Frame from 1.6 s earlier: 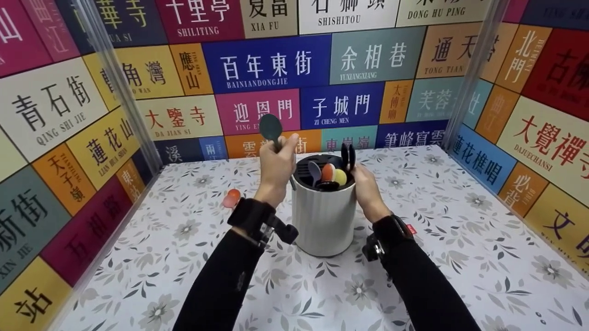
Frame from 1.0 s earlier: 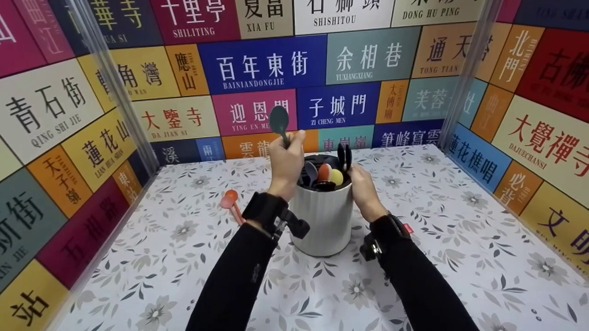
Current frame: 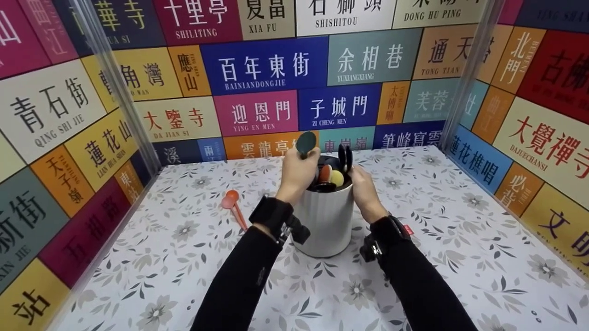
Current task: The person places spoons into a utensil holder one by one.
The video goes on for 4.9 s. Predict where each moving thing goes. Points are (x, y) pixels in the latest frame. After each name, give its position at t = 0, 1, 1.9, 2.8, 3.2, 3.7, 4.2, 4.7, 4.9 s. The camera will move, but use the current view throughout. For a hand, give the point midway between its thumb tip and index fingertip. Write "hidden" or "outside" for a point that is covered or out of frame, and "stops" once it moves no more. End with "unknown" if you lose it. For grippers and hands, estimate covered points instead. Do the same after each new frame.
dark green spoon: (305, 152) (313, 179) stops
left hand: (322, 151) (316, 141) (286, 148) (247, 186) (248, 200) (247, 217) (243, 215) (243, 216) (247, 218)

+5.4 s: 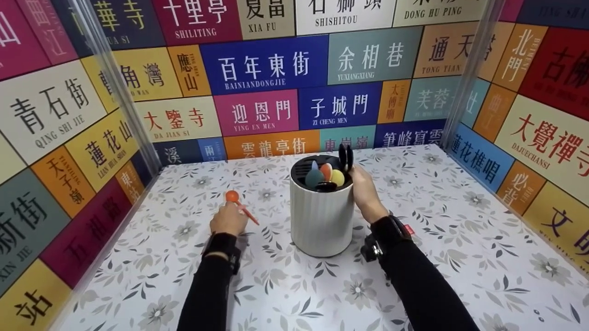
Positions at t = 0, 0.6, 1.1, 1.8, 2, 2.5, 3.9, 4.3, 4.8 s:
pink spoon: (237, 208) (244, 201) (260, 193) (272, 184) (270, 181) (272, 166) (293, 146) (302, 146) (305, 159)
left hand: (246, 209) (255, 203) (275, 193) (285, 177) (282, 169) (281, 151) (310, 129) (314, 131) (322, 138)

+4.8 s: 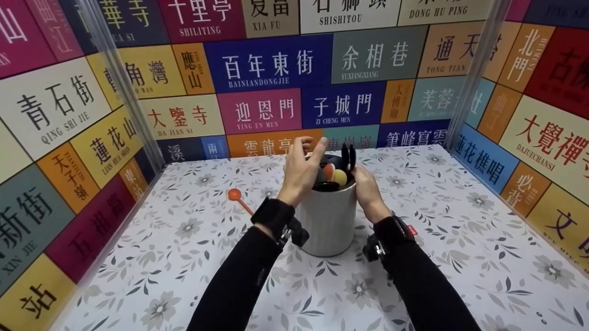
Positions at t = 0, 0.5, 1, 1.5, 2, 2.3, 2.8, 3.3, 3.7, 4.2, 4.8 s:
pink spoon: (308, 157) (311, 170) stops
orange spoon: (243, 203) (243, 203) (243, 203) (243, 203) (243, 203) (237, 202) (240, 203) (246, 203) (248, 212) (236, 191) (233, 174)
left hand: (325, 136) (308, 139) (285, 152) (261, 173) (260, 200) (261, 214) (259, 209) (253, 213) (253, 218) (251, 203) (258, 181)

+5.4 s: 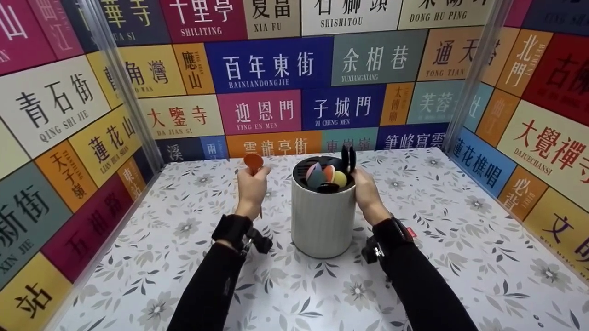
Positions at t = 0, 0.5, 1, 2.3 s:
orange spoon: (255, 175) (262, 165) (276, 149) (303, 155)
left hand: (273, 167) (282, 151) (292, 136) (317, 145)

